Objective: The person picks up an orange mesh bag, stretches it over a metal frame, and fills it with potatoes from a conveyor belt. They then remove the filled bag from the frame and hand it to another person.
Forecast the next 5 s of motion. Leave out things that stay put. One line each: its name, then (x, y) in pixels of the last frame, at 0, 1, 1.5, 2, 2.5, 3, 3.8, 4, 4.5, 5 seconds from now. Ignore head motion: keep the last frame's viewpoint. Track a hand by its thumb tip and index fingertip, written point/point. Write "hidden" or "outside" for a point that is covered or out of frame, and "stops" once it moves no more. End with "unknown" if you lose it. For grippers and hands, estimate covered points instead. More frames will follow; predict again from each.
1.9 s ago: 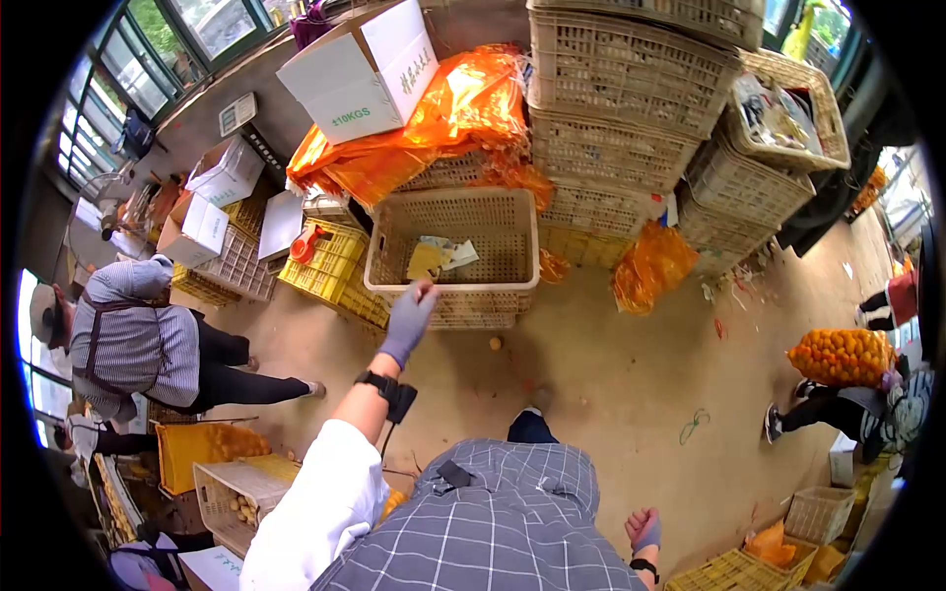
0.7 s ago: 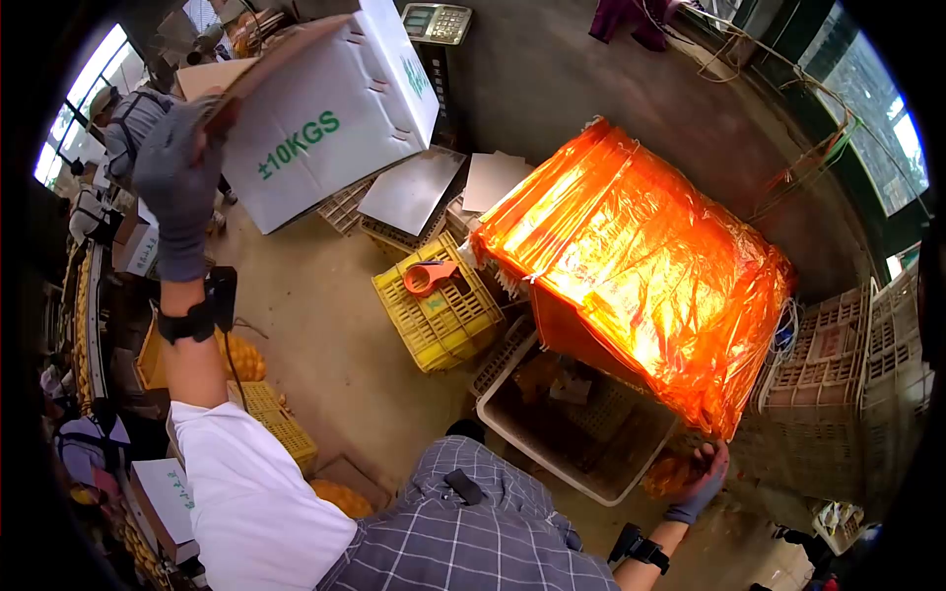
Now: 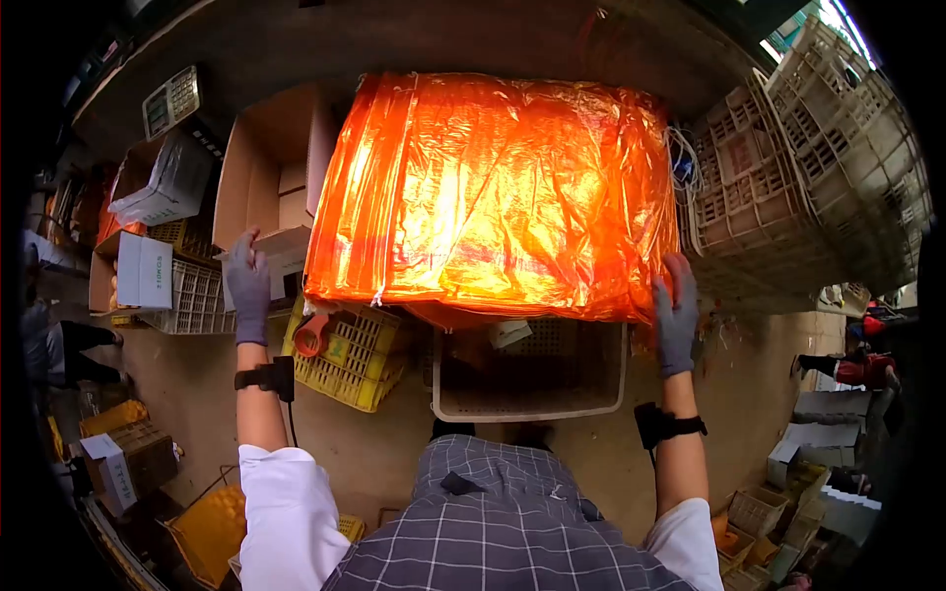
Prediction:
orange mesh bag: (495, 195) (151, 312) (661, 497) outside outside outside outside outside stops
left hand: (263, 252)/(258, 231) (425, 202)/(415, 167) (650, 558)/(639, 555) outside outside outside outside outside outside outside
right hand: (659, 281)/(673, 259) (605, 279)/(614, 254) (647, 578)/(645, 569) outside outside outside outside outside outside outside

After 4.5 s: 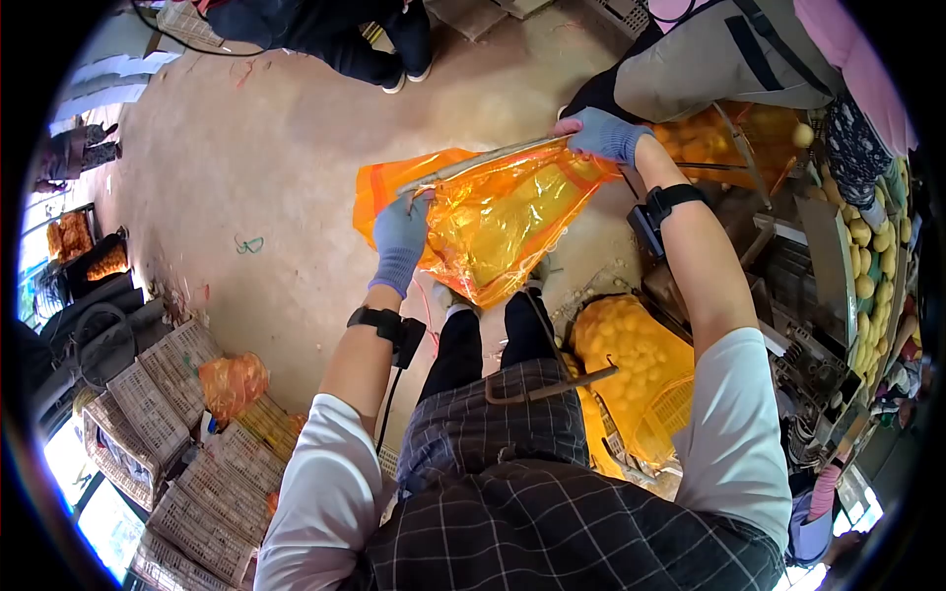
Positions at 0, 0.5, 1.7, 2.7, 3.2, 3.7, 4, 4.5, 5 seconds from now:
orange mesh bag: (488, 219) (485, 216) (515, 263) (530, 238) (498, 95) (498, 95) (498, 95) (481, 99) (478, 47)
metal bag frame: (525, 269) (526, 275) (530, 275) (538, 255) (489, 116) (489, 116) (489, 116) (475, 99) (467, 48)
left hand: (428, 195)/(421, 199) (443, 203)/(437, 212) (507, 354)/(494, 358) (349, 397)/(354, 396) (316, 364)/(322, 362) (378, 264)/(394, 259) (464, 181)/(477, 185) (490, 185)/(491, 190) (451, 103)/(455, 111)
right hand: (573, 146)/(551, 141) (559, 169)/(549, 161) (614, 323)/(618, 324) (573, 354)/(562, 350) (489, 237)/(487, 226) (584, 412)/(585, 421) (610, 373)/(601, 366) (638, 380)/(632, 375) (647, 369)/(638, 365)

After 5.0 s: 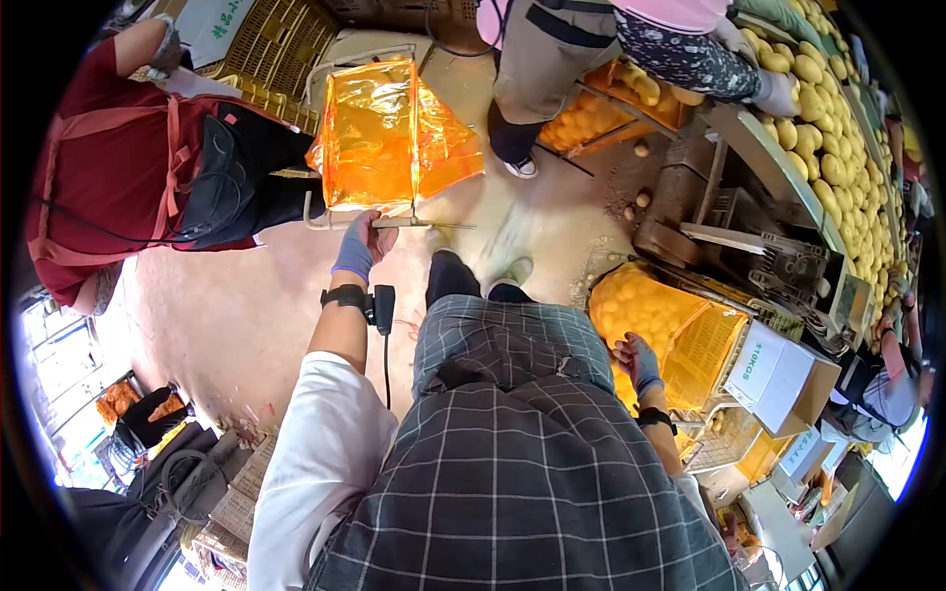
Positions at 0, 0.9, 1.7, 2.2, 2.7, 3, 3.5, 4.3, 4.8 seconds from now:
left hand: (375, 211)/(381, 215) (369, 213)/(375, 215) (373, 206)/(386, 207) (370, 205)/(389, 211) (374, 206)/(391, 211) (375, 207)/(384, 208) (373, 209)/(382, 209) (363, 213)/(371, 216) (352, 211)/(357, 215)
right hand: (632, 336)/(626, 335) (605, 323)/(600, 321) (629, 340)/(626, 344) (624, 359)/(617, 359) (626, 347)/(627, 360) (619, 347)/(623, 361) (620, 347)/(620, 357) (626, 348)/(625, 358) (624, 342)/(620, 345)

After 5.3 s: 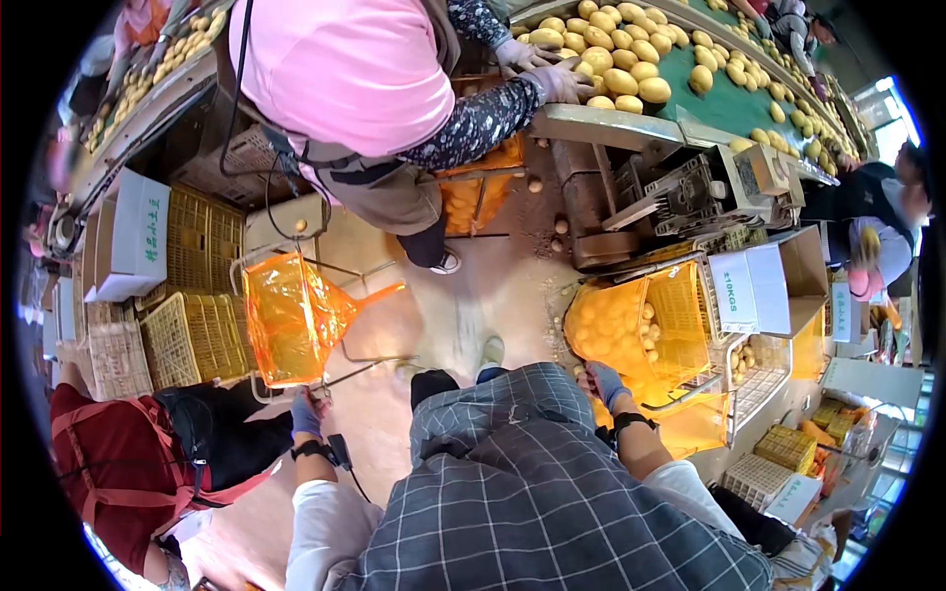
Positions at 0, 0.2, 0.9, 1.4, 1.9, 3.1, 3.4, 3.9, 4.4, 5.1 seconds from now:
orange mesh bag: (299, 315) (464, 198) stops
metal bag frame: (303, 322) (450, 276) stops
orange mesh bag of potatoes: (480, 185) (480, 185) (480, 185) (466, 149) (493, 254) (455, 491) (394, 523) (344, 504) (347, 490) (371, 508)
metal bag frame: (480, 192) (480, 192) (480, 192) (456, 189) (486, 270) (485, 454) (429, 471) (383, 442) (385, 444) (407, 434)
left hand: (300, 383)/(312, 385) (304, 399)/(325, 401) (470, 91)/(466, 88) (465, 85)/(458, 85) (491, 196)/(472, 195) (409, 518)/(407, 510) (417, 543)/(426, 541) (394, 526)/(394, 520) (430, 493)/(441, 492) (463, 502)/(475, 523)
right hand: (586, 366)/(592, 372) (586, 356)/(592, 363) (485, 162)/(474, 169) (481, 186)/(476, 190) (521, 309)/(520, 318) (520, 486)/(526, 496) (386, 464)/(382, 443) (338, 394)/(343, 380) (359, 386)/(364, 376) (372, 361)/(373, 353)

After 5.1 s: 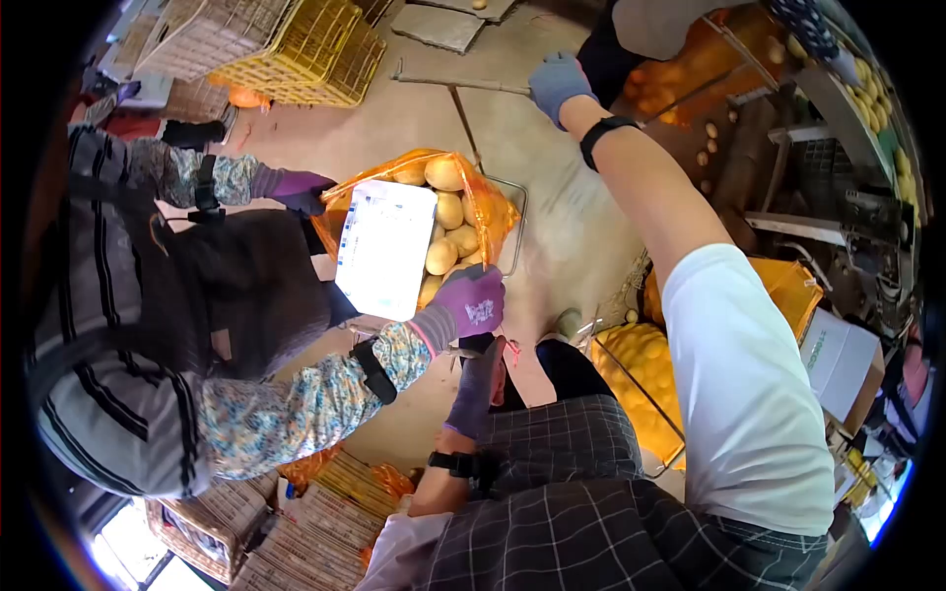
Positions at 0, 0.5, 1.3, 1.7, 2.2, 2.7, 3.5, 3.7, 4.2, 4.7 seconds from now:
metal bag frame: (485, 214) (485, 219) (473, 224) (518, 233) (476, 183) (521, 134) stops
left hand: (502, 337)/(494, 376) (504, 336)/(498, 374) (512, 345)/(509, 360) (379, 209)/(362, 216) (353, 204)/(337, 175) (476, 544)/(480, 542) outside outside outside outside
right hand: (541, 91)/(547, 88) (544, 85)/(546, 80) (582, 107)/(591, 97) (633, 287)/(630, 302) (480, 302)/(484, 317) (478, 296)/(493, 302) (384, 478)/(394, 475) (379, 469)/(387, 467) (318, 520)/(321, 515) outside

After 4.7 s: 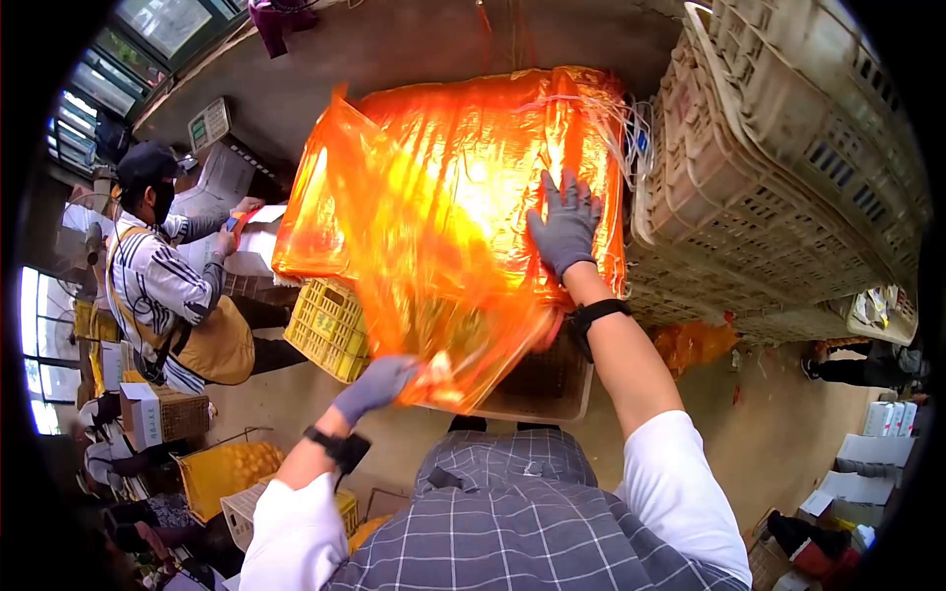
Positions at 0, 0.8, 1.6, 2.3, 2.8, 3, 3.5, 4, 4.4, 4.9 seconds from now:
orange mesh bag: (429, 281) (513, 424) outside outside outside outside outside outside outside outside
left hand: (418, 371)/(419, 372) (503, 459)/(526, 427) outside outside outside outside outside outside outside outside
right hand: (535, 212)/(552, 174) (569, 519)/(558, 492) outside outside outside outside outside outside outside outside

